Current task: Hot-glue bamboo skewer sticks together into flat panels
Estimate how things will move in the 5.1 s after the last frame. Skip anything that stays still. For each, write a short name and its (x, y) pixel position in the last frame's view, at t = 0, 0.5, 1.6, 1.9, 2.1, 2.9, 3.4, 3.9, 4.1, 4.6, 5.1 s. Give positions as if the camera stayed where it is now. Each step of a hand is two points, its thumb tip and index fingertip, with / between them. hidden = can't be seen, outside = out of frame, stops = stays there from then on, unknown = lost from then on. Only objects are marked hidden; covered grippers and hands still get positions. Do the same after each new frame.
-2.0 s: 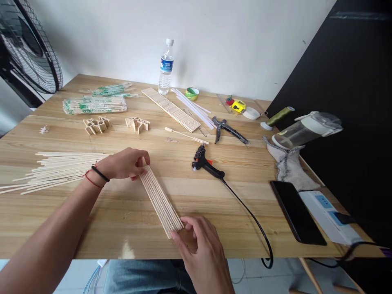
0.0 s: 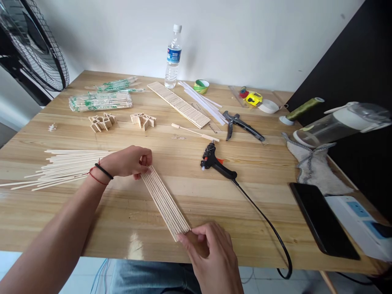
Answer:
right hand: (182, 232)/(192, 241) (196, 226)/(187, 226) (200, 227)/(182, 218) (187, 232)/(184, 219) (185, 229)/(184, 219) (189, 230)/(184, 226) (190, 229)/(184, 229) (190, 230)/(185, 229) (190, 229)/(189, 231) (190, 226)/(188, 220) (188, 225)/(187, 223)

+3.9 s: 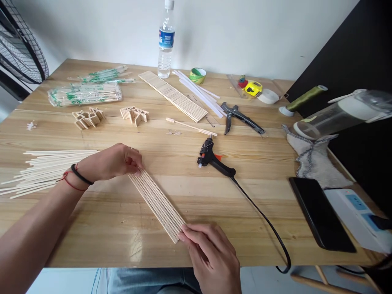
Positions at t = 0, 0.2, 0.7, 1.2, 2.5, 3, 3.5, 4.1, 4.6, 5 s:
flat panel of long bamboo skewers: (157, 204) (158, 204) (159, 203) (158, 203) (156, 204) (155, 204) (156, 204) (164, 199) (174, 193) (177, 191)
left hand: (144, 172)/(140, 175) (144, 172)/(140, 174) (141, 171)/(139, 172) (141, 171)/(139, 170) (135, 175)/(134, 171) (136, 176)/(136, 171) (134, 174)/(136, 174) (134, 175)/(130, 177) (139, 174)/(140, 174) (141, 174)/(142, 174)
right hand: (187, 232)/(181, 232) (187, 232)/(185, 234) (186, 228)/(184, 221) (185, 227)/(184, 224) (185, 224)/(182, 222) (184, 224)/(183, 228) (186, 221)/(185, 224) (198, 213)/(197, 213) (211, 208)/(209, 204) (214, 206)/(213, 199)

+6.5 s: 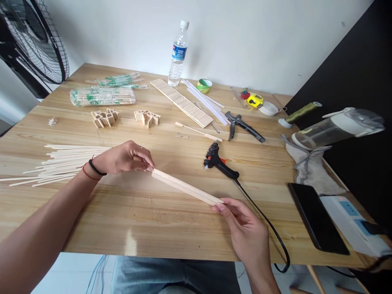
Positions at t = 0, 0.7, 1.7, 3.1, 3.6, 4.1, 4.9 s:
left hand: (151, 169)/(153, 173) (146, 152)/(141, 158) (145, 156)/(152, 160) (152, 157)/(143, 161) (152, 180)/(132, 181) unknown
right hand: (219, 202)/(219, 202) (218, 202)/(218, 202) (219, 203)/(217, 202) (218, 202)/(217, 202) (218, 202)/(217, 201) (218, 205)/(214, 205) (236, 233)/(221, 228)

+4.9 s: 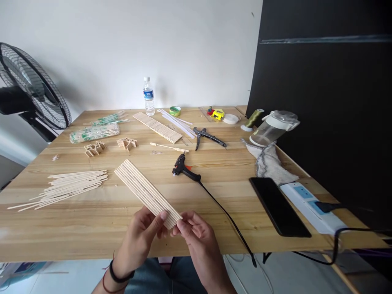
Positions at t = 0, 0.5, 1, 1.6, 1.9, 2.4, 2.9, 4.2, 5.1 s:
flat panel of long bamboo skewers: (148, 193) (141, 189) (154, 193) (161, 192) (164, 198) (164, 202) (168, 204) (171, 215) (177, 225)
left hand: (168, 212)/(168, 225) (151, 206)/(156, 215) (161, 214)/(161, 224) (162, 214)/(159, 224) (163, 219)/(164, 227) (163, 219)/(162, 232) (163, 222)/(164, 235) (161, 225)/(164, 238) unknown
right hand: (177, 218)/(175, 220) (171, 216)/(171, 225) (165, 216)/(165, 224) (166, 215)/(167, 226) (168, 215)/(168, 225) (168, 216)/(169, 225) (174, 210)/(172, 220) (179, 214)/(176, 219) (172, 244)/(165, 216)

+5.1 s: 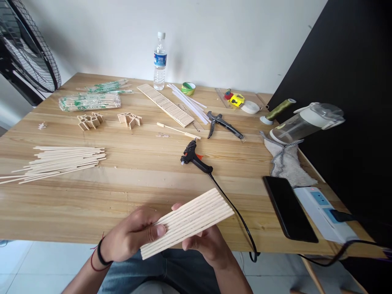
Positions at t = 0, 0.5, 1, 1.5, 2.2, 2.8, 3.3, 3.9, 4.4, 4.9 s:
flat panel of long bamboo skewers: (187, 222) (195, 216) (206, 224) (209, 226) (211, 224) (207, 224) (209, 226) (210, 219) (201, 214) (184, 205)
right hand: (182, 245)/(172, 208) (186, 233)/(182, 202) (176, 229)/(182, 202) (175, 233)/(180, 202) (176, 225)/(180, 200) (174, 227)/(174, 200) (171, 224)/(171, 201) (187, 211)/(173, 204) (202, 201)/(178, 198) (221, 197)/(191, 193)

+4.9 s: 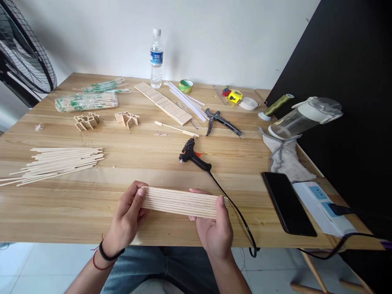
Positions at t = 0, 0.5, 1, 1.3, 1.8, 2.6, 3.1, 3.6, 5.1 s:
flat panel of long bamboo skewers: (183, 203) (197, 211) (196, 205) (192, 197) (193, 196) (195, 198) (191, 199) (189, 199) (184, 201)
left hand: (145, 187)/(148, 198) (167, 206)/(161, 219) (162, 203)/(161, 218) (161, 200)/(161, 214) (161, 202)/(161, 213) (163, 202)/(162, 215) (159, 198)/(159, 211) (157, 196)/(157, 211) (152, 197)/(155, 208)
right hand: (220, 194)/(190, 191) (201, 199)/(183, 199) (188, 208)/(178, 218) (186, 204)/(178, 219) (173, 209)/(170, 221) (182, 205)/(177, 225) (202, 197)/(184, 216) (208, 197)/(186, 212) (224, 196)/(196, 196)

